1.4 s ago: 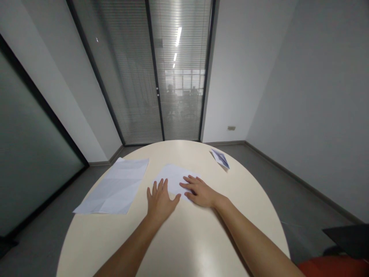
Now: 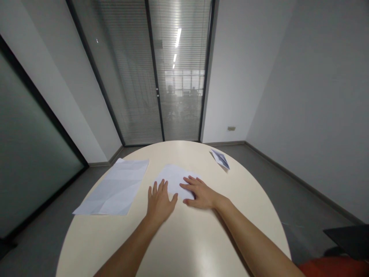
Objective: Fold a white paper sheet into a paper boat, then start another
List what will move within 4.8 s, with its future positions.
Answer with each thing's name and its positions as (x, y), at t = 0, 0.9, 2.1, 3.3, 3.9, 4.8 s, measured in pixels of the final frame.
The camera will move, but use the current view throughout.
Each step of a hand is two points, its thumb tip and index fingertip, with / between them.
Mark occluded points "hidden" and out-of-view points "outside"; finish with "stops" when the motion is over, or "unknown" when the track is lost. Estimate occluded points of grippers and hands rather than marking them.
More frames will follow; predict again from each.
left hand: (174, 194)/(167, 182) (171, 194)/(173, 185) (171, 189)/(173, 191) (171, 192)/(177, 188) (179, 200)/(185, 196) (181, 205)/(186, 197)

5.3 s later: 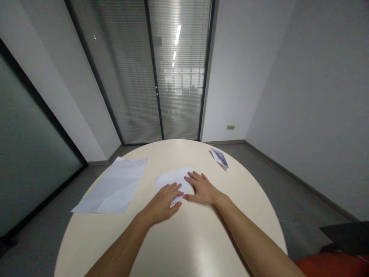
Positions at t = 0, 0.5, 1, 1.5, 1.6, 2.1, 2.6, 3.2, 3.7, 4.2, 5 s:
left hand: (179, 204)/(184, 196) (178, 203)/(184, 195) (177, 203)/(184, 196) (179, 203)/(185, 195) (179, 205)/(185, 195) (176, 195)/(179, 192) (174, 190)/(175, 180) (175, 194)/(177, 185) (181, 197)/(179, 185) (178, 198)/(178, 185) (177, 201)/(177, 185)
right hand: (184, 199)/(185, 177) (188, 185)/(185, 177) (192, 177)/(189, 176) (185, 188)/(185, 176) (185, 187)/(185, 176) (186, 188)/(184, 177) (186, 190)/(184, 179) (186, 192)/(187, 179) (184, 191)/(182, 178) (188, 183)/(182, 180) (188, 183)/(183, 180)

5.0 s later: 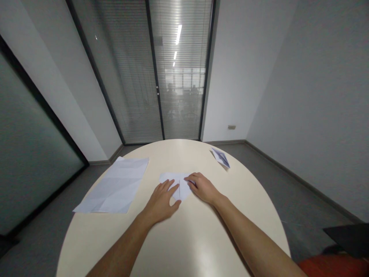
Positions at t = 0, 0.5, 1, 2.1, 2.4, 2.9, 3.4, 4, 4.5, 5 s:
partly folded white paper sheet: (179, 185) (180, 184) (180, 185) (179, 184) (178, 185) (178, 184) (180, 183) (180, 181) (178, 193) (180, 184)
left hand: (178, 201)/(179, 185) (177, 203)/(179, 186) (176, 203)/(179, 186) (180, 198)/(181, 185) (175, 196)/(175, 182) (178, 197)/(173, 181) (176, 195)/(180, 184) (178, 191)/(180, 191) (174, 191)/(175, 184) (180, 194)/(179, 187)
right hand: (190, 183)/(184, 180) (194, 180)/(189, 180) (195, 180)/(190, 182) (183, 197)/(177, 183) (181, 198)/(177, 181) (185, 191)/(179, 181) (185, 190)/(182, 182) (185, 188)/(184, 181) (186, 197)/(181, 192) (184, 195)/(182, 182)

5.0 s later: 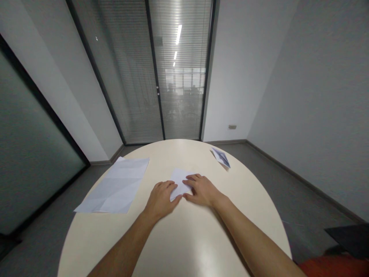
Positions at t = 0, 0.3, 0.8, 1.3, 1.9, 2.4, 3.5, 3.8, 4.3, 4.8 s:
left hand: (180, 194)/(179, 187) (178, 194)/(178, 188) (178, 195)/(178, 189) (178, 194)/(178, 191) (172, 187)/(174, 180) (169, 190)/(176, 181) (169, 191)/(175, 190) (172, 194)/(181, 191) stops
right hand: (185, 195)/(183, 182) (185, 195)/(185, 183) (186, 195)/(183, 183) (185, 195)/(182, 184) (192, 184)/(188, 175) (191, 183)/(186, 174) (183, 193)/(183, 178) (184, 192)/(183, 178) (185, 190)/(182, 186) (187, 187)/(184, 187)

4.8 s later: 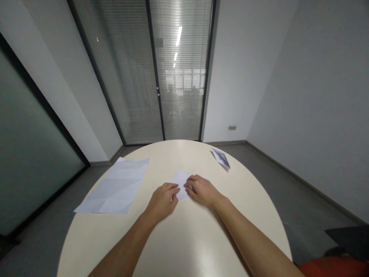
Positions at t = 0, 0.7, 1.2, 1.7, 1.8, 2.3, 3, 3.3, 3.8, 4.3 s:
left hand: (174, 195)/(181, 190) (175, 195)/(181, 190) (177, 195)/(181, 189) (180, 196)/(182, 189) (180, 196)/(182, 189) (182, 196)/(182, 190) (182, 201)/(183, 186) (183, 201)/(179, 188) (179, 198)/(175, 198) (174, 196)/(173, 203)

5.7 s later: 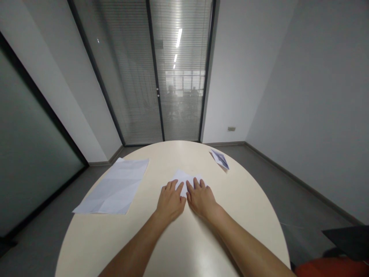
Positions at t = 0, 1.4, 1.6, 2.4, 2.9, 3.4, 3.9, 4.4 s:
left hand: (181, 196)/(184, 183) (181, 196)/(183, 182) (181, 195)/(184, 183) (184, 197)/(185, 184) (185, 196)/(188, 183) (184, 197)/(186, 184) (181, 197)/(185, 186) (180, 195)/(182, 192)
right hand: (188, 192)/(188, 181) (189, 190)/(186, 177) (186, 191)/(184, 179) (189, 189)/(196, 178) (188, 191)/(187, 180) (190, 191)/(198, 180) (189, 184)/(191, 177) (187, 184)/(186, 180)

